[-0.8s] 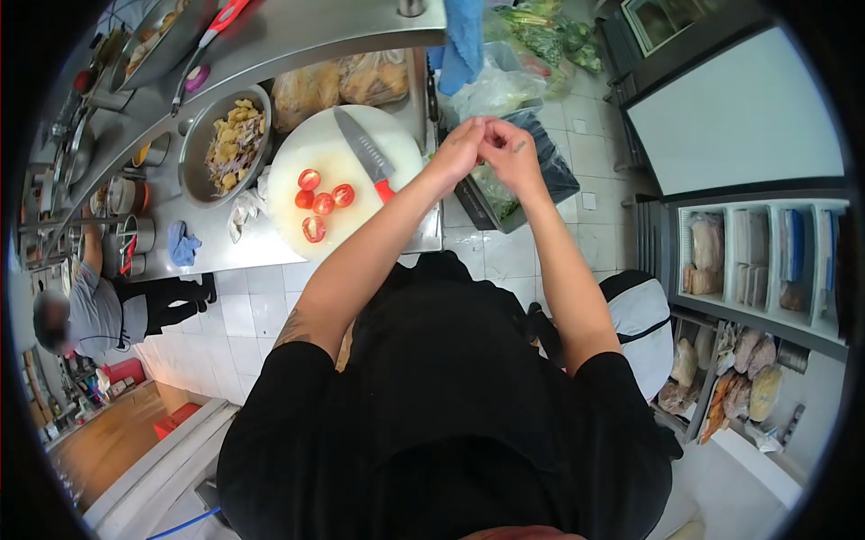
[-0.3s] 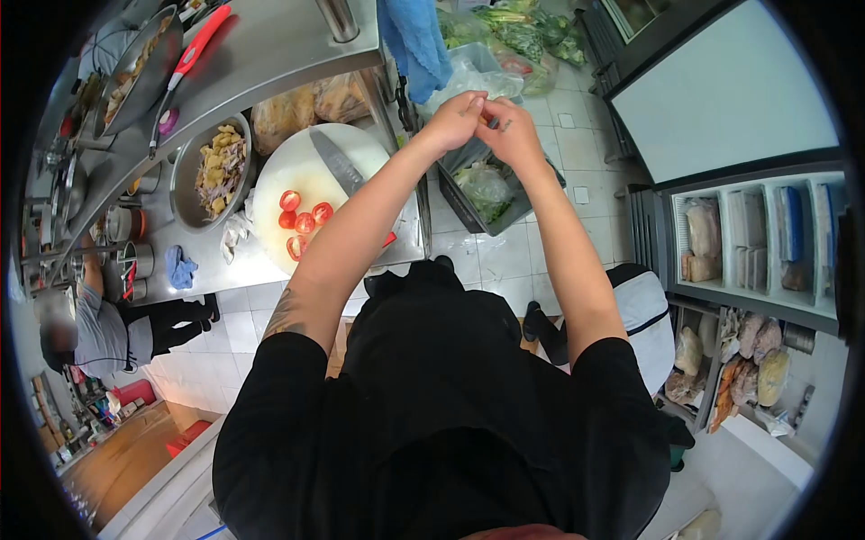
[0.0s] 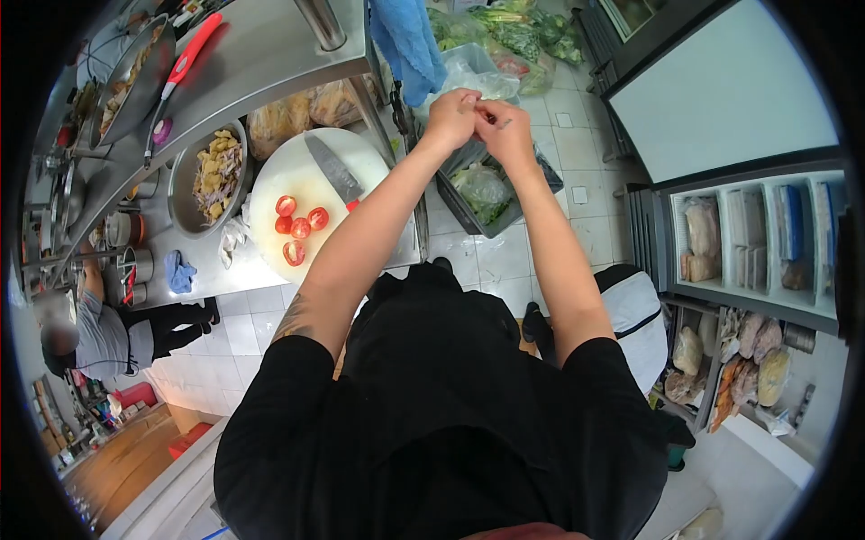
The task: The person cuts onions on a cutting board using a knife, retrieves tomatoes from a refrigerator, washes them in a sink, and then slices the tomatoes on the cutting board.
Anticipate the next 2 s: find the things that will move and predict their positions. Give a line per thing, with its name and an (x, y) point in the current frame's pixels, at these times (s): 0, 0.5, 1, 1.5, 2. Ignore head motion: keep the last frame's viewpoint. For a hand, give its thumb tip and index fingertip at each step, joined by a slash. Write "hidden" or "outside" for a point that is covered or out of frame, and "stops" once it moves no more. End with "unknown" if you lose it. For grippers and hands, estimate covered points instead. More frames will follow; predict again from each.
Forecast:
tomato half: (478, 108) (495, 90) (473, 133) (293, 210) (293, 224)
left hand: (471, 94)/(476, 92) (488, 85)/(486, 73) (475, 133)/(468, 119) (283, 196)/(290, 182) (280, 197)/(302, 190)
right hand: (473, 115)/(473, 108) (535, 94)/(528, 88) (495, 121)/(493, 120) (327, 213)/(323, 201) (317, 223)/(305, 197)

